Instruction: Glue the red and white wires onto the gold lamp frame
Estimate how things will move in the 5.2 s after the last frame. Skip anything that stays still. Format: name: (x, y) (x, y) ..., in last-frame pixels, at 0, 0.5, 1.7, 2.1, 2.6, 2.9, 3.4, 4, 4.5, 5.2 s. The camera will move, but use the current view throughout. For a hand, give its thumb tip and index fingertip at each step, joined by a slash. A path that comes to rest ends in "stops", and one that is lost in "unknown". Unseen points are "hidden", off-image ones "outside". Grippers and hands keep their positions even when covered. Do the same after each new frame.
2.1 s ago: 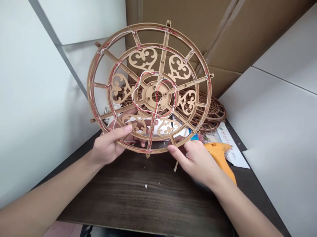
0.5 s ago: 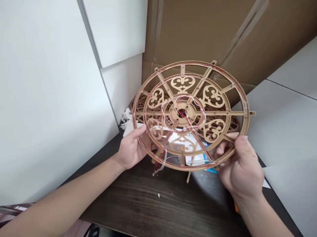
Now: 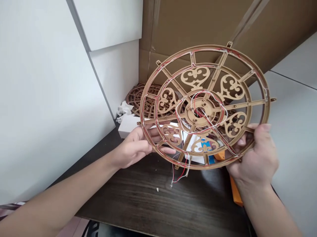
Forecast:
gold lamp frame with red and white wires: (201, 111) (200, 110) (200, 111) (200, 111) (199, 112) (199, 109) (197, 109) (197, 107) stops
left hand: (157, 148)/(172, 125) (166, 150)/(174, 126) (162, 147)/(166, 127) (164, 145)/(166, 129) (164, 147)/(166, 128) (173, 157)/(178, 140) (173, 153)/(173, 153) (172, 150)/(169, 151) (172, 152)/(167, 151) (164, 140)/(167, 137)
right hand: (264, 121)/(245, 131) (264, 120)/(246, 130) (261, 120)/(246, 129) (263, 120)/(246, 128) (261, 118)/(243, 129) (268, 119)/(246, 129) (269, 125)/(245, 132) (276, 127)/(249, 135) (280, 127)/(252, 133) (267, 107)/(246, 118)

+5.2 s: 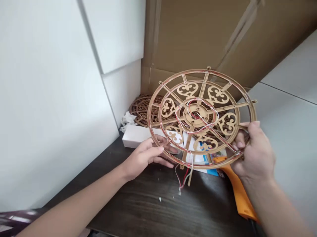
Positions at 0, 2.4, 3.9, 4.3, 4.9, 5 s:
gold lamp frame with red and white wires: (197, 116) (198, 111) (207, 132) (206, 123) (212, 117) (213, 119)
left hand: (168, 148)/(171, 146) (178, 154)/(173, 151) (175, 148)/(175, 145) (177, 155)/(180, 139) (178, 155)/(181, 142) (178, 155)/(183, 146)

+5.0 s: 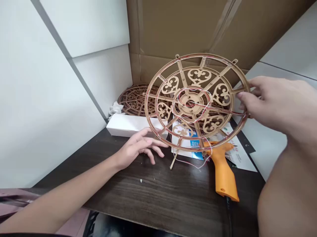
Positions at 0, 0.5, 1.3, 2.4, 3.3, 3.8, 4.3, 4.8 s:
gold lamp frame with red and white wires: (192, 103) (191, 114) (162, 106) (132, 87) (144, 92) (141, 94) stops
orange hot glue gun: (222, 165) (222, 165) (222, 165) hidden (183, 156) (182, 159) (178, 162) (177, 161)
left hand: (154, 140)/(162, 132) (160, 150)/(167, 154) (148, 142)/(157, 140) (138, 121)/(147, 116) (144, 123)/(154, 124) (144, 123)/(153, 119) stops
right hand: (241, 94)/(245, 103) (239, 95)/(239, 93) (264, 86)/(252, 71) unknown

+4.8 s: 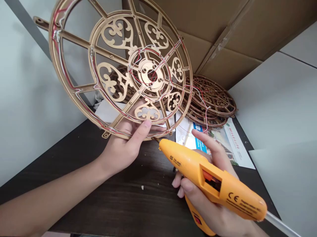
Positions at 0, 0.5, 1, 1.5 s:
orange hot glue gun: (206, 179) (204, 180) (212, 178) (216, 171)
left hand: (153, 119)/(161, 108) (154, 121)/(160, 107) (157, 119)/(161, 106) (155, 118)/(158, 99)
right hand: (180, 178)/(196, 132) (178, 182)/(192, 136) (185, 175)/(198, 134) (192, 167)/(202, 132)

